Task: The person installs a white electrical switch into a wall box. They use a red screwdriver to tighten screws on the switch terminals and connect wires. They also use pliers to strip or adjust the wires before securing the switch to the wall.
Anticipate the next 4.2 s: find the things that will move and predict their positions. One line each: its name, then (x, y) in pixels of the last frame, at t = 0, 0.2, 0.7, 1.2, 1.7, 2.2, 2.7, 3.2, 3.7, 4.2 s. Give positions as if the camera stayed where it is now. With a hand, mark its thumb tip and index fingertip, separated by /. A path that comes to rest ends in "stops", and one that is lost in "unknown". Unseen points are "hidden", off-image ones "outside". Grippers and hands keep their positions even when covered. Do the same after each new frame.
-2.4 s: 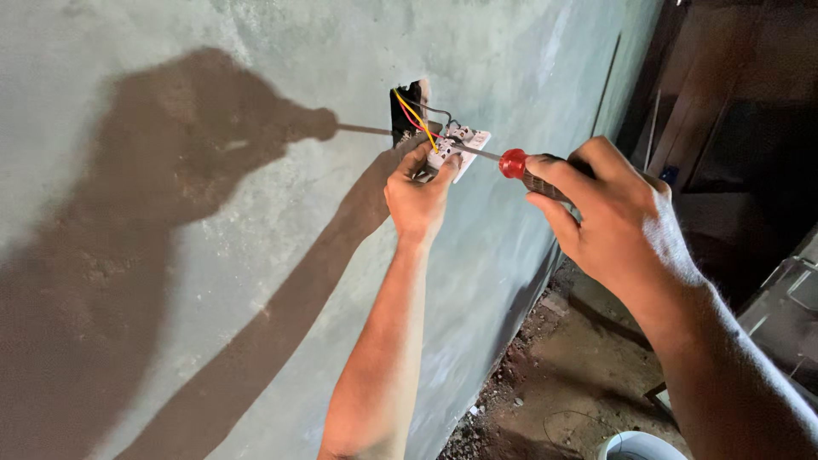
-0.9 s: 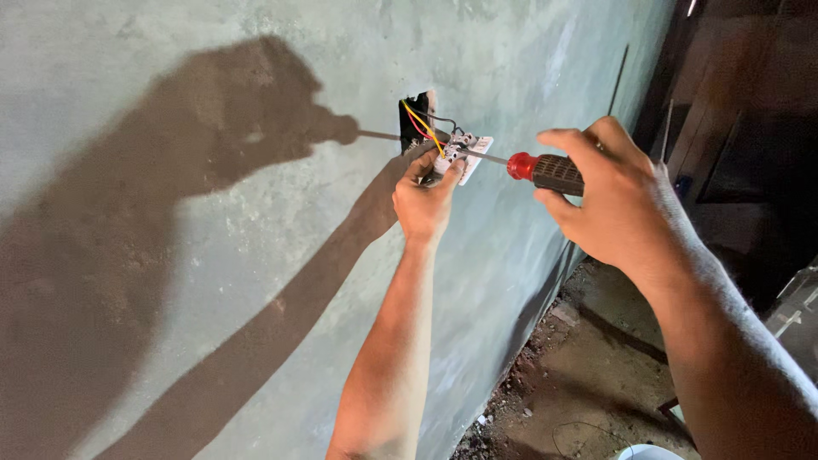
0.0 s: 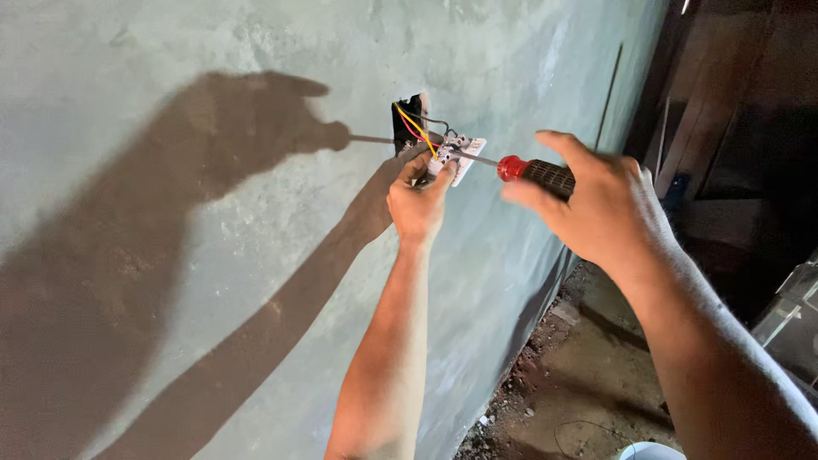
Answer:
red and black screwdriver: (511, 169) (511, 163) (520, 183) (565, 119) (458, 105) (452, 111) (440, 119) (427, 120) (428, 124) (437, 114)
white electrical switch: (459, 156) (458, 157) (456, 157) (460, 157) (448, 167) (446, 172) (447, 173) (445, 173) (443, 173) (438, 176)
left hand: (452, 165)/(433, 155) (448, 165)/(432, 155) (448, 165)/(434, 156) (446, 168)/(432, 156) (466, 178)/(439, 168) (466, 190)/(432, 166) (469, 192)/(435, 170) (467, 195)/(436, 171) (468, 190)/(438, 161) (463, 185)/(441, 154)
right hand: (522, 184)/(544, 138) (522, 173)/(535, 121) (530, 216)/(543, 164) (532, 152)/(557, 140) (440, 140)/(463, 124) (435, 146)/(450, 122) (438, 149)/(441, 120) (430, 140)/(429, 115) (430, 145)/(431, 120) (434, 148)/(445, 119)

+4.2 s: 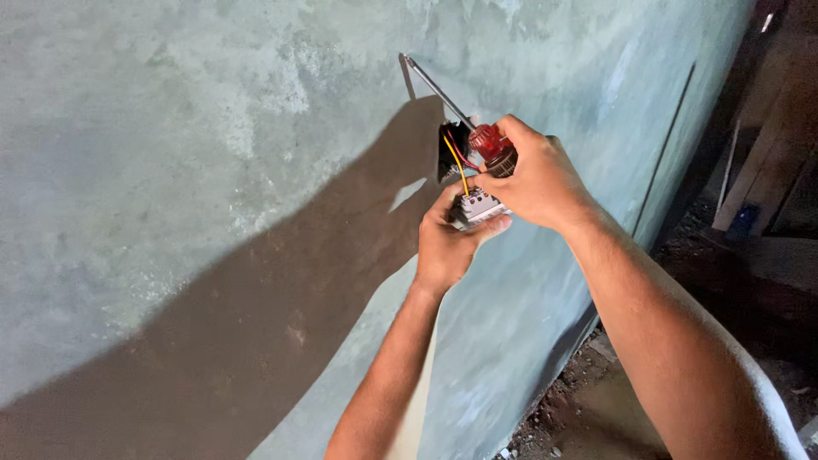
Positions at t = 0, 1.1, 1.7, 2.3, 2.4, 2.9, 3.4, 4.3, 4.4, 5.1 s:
red and black screwdriver: (487, 141) (615, 217) (595, 228) (573, 223) (573, 222) (579, 225) (579, 218) (582, 231) (588, 230) (557, 146)
white electrical switch: (479, 208) (496, 203) (496, 206) (495, 206) (494, 204) (493, 205) (491, 205) (495, 205) stops
right hand: (480, 178)/(495, 147) (616, 257)/(625, 213) (608, 256)/(621, 215) (589, 238)/(621, 207) (574, 239)/(616, 193) (578, 249)/(641, 176) (607, 226)/(634, 162) (582, 273)/(605, 214) (580, 263)/(617, 211) (527, 182)/(560, 157)

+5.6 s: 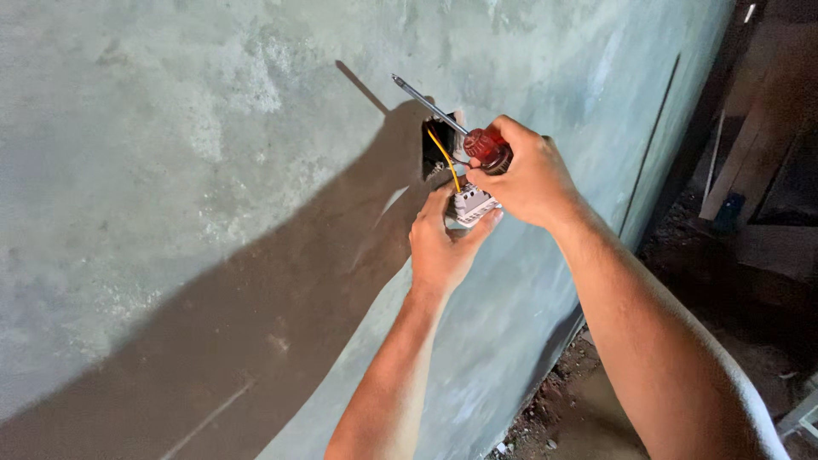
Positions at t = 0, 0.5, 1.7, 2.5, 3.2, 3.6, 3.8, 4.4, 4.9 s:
red and black screwdriver: (481, 143) (483, 129) (587, 142) (590, 223) (577, 211) (578, 213) (572, 208) (566, 207) (577, 199)
yellow, red and black wires: (447, 153) (447, 149) (442, 141) (443, 132) stops
left hand: (498, 214)/(462, 183) (473, 217)/(455, 182) (467, 203)/(478, 176) (464, 206)/(470, 163) (465, 201)/(471, 162) (460, 194)/(469, 163) stops
right hand: (470, 171)/(486, 149) (471, 169)/(476, 143) (568, 183)/(610, 145) (608, 258)/(624, 213) (589, 249)/(623, 196) (602, 242)/(643, 199) (598, 231)/(638, 193) (586, 234)/(631, 193) (600, 210)/(651, 168)

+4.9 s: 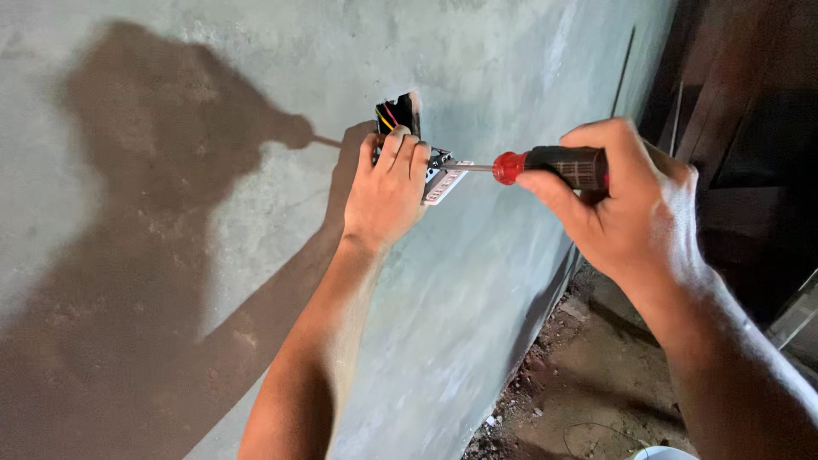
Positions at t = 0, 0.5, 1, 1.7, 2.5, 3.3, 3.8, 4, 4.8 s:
red and black screwdriver: (510, 169) (519, 166) (514, 159) (513, 166) (507, 161) (496, 157) (504, 162) (498, 163) (510, 168)
left hand: (419, 176)/(422, 147) (422, 181)/(420, 146) (419, 175)/(421, 149) (422, 173)/(422, 145) (417, 175)/(419, 148) (415, 175)/(418, 149) (416, 172)/(418, 147) (414, 174)/(415, 148) (428, 203)/(442, 146)
right hand: (532, 178)/(569, 133) (547, 186)/(580, 139) (536, 184)/(585, 131) (539, 198)/(542, 158) (519, 176)/(541, 139) (502, 169)/(535, 138) (535, 197)/(535, 157) (512, 188)/(536, 147) (474, 192)/(473, 196)

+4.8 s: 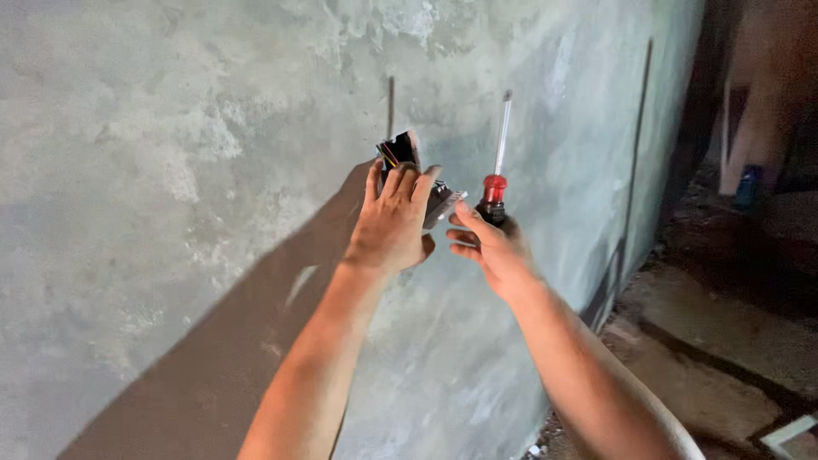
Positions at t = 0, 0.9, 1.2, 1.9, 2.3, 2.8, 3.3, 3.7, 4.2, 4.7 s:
red and black screwdriver: (495, 188) (492, 166) (491, 168) (495, 168) (487, 170) (475, 188) (483, 186) (479, 181) (506, 167) (502, 162)
white electrical switch: (442, 203) (424, 205) (426, 204) (431, 203) (434, 203) (435, 207) (437, 206) (433, 201) (428, 202) (427, 206)
yellow, red and black wires: (390, 156) (422, 175) (429, 174) (388, 147) (389, 154) (393, 156) (390, 155) (384, 147) hidden hidden
left hand: (420, 223)/(428, 172) (404, 175)/(413, 157) (425, 173)/(418, 169) (431, 232)/(413, 185) (411, 193)/(410, 181) (407, 204)/(410, 181) (410, 204)/(411, 183) (407, 217)/(411, 171) (421, 162)/(429, 157) (422, 175)/(418, 176)
right hand: (462, 211)/(464, 215) (445, 198)/(454, 204) (445, 197)/(453, 203) (444, 199)/(453, 200) (439, 201)/(454, 200) (442, 205)/(434, 202) (440, 212)/(438, 201) (447, 200)/(438, 195) (458, 194)/(459, 189) (451, 199)/(467, 195)

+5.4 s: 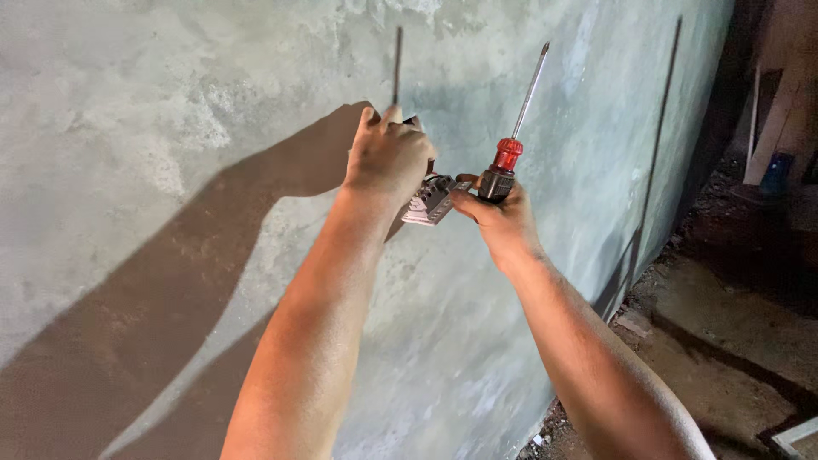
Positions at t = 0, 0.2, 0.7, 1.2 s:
red and black screwdriver: (507, 153) (505, 155) (526, 191) (501, 192)
right hand: (456, 197)/(476, 190) (456, 195)/(474, 189) (554, 200)/(565, 179) (522, 209)/(537, 178)

